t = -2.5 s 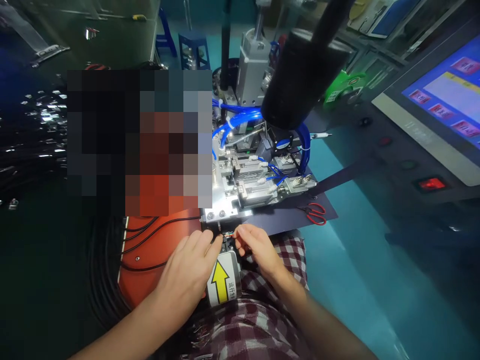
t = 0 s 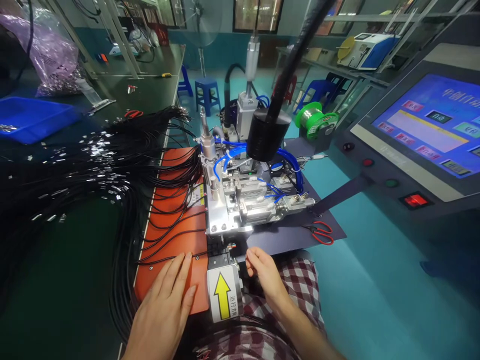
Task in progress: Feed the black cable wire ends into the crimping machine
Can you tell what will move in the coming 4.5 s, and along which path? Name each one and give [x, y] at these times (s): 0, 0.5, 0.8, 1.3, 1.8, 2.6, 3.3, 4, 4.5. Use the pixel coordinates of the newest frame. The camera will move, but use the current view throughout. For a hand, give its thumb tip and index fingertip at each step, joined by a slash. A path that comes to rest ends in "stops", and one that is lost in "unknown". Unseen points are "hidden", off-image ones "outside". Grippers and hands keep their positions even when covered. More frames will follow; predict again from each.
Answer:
black cable with stripped wire ends: [171, 258] [177, 237] stops
black cable with stripped wire ends: hidden [157, 327] [169, 289] [158, 273] [160, 276] [156, 279] stops
left hand: [192, 282]/[192, 251] [161, 330]/[156, 354] [166, 280]/[166, 296] [230, 279]/[241, 274] [229, 262]/[237, 253] [232, 257]/[229, 269] [235, 270]/[229, 274] stops
right hand: [246, 248]/[248, 263] [259, 251]/[264, 267] [254, 256]/[256, 267] [237, 282]/[235, 271] [236, 262]/[239, 263] [230, 269]/[233, 276] [236, 265]/[238, 273] [240, 263]/[241, 270] [236, 267]/[240, 271]

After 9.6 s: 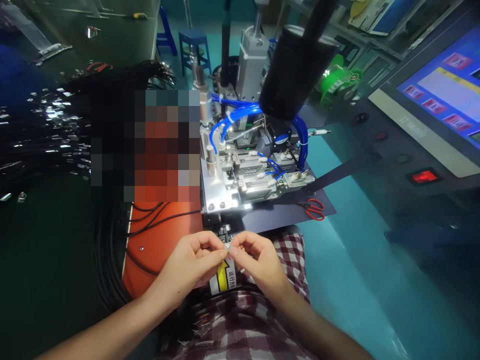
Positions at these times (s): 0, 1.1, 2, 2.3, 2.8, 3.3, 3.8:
left hand: [231, 249]/[223, 257] [229, 249]/[224, 256] [231, 246]/[223, 255] [231, 246]/[223, 254] [231, 247]/[224, 256] [229, 249]/[225, 257] [226, 244]/[225, 246]
right hand: [230, 251]/[233, 253] [234, 243]/[235, 248] [229, 247]/[231, 251] [229, 247]/[231, 251] [230, 245]/[234, 254] [231, 242]/[232, 250] [235, 235]/[238, 243]

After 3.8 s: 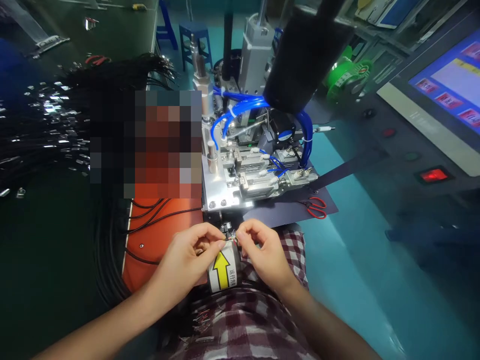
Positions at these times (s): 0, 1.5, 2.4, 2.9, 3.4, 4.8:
black cable with stripped wire ends: [149, 262] [155, 246] stops
left hand: [226, 242]/[226, 244] [215, 234]/[225, 226] [214, 235]/[225, 227] [212, 236]/[224, 226] [213, 236]/[223, 230] [211, 232]/[223, 232]
right hand: [236, 233]/[239, 241] [232, 220]/[235, 227] [232, 220]/[235, 227] [232, 220]/[235, 228] [231, 220]/[235, 229] [234, 226]/[235, 232]

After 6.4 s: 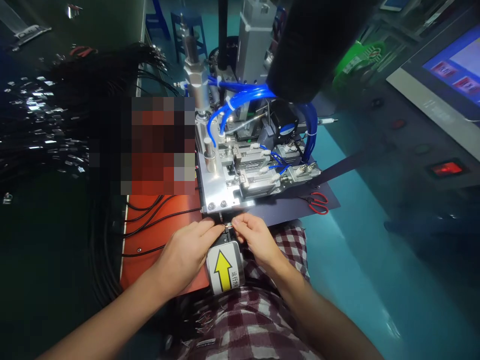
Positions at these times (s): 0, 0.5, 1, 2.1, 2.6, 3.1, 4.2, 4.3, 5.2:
black cable with stripped wire ends: [152, 251] [150, 254] [151, 255] [154, 254] [157, 249] [159, 245] [162, 219] stops
black cable with stripped wire ends: hidden hidden hidden hidden hidden hidden hidden [131, 278] [144, 266]
left hand: [212, 236]/[225, 233] [211, 237]/[223, 232] [214, 239]/[227, 231] [214, 240]/[228, 228] [175, 276]/[180, 245] [178, 274]/[180, 243] unknown
right hand: [231, 220]/[235, 230] [230, 220]/[235, 231] [230, 218]/[235, 230] [232, 217]/[234, 229] [231, 221]/[233, 229] [248, 218]/[242, 230] [266, 227]/[265, 240] [255, 240]/[255, 246] [245, 245]/[241, 244]

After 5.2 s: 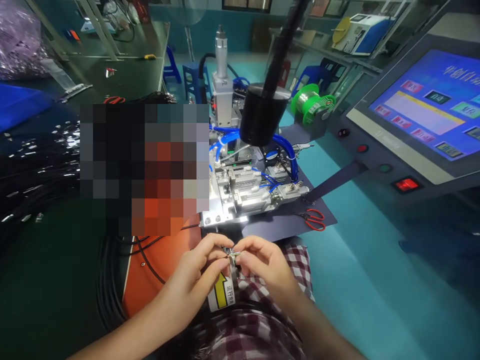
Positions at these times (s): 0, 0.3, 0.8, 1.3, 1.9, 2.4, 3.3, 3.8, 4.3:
left hand: [230, 259]/[234, 249] [229, 252]/[232, 244] [228, 252]/[231, 245] [227, 251]/[230, 244] [225, 242]/[220, 256] [227, 249]/[227, 253] [227, 250]/[226, 246] [235, 262]/[233, 270] [228, 254]/[227, 262]
right hand: [237, 254]/[234, 254] [241, 245]/[239, 250] [229, 253]/[231, 259] [229, 252]/[229, 259] [225, 262]/[227, 273] [233, 254]/[234, 262] [233, 253]/[233, 260] [234, 256]/[238, 262] [232, 255]/[233, 259]

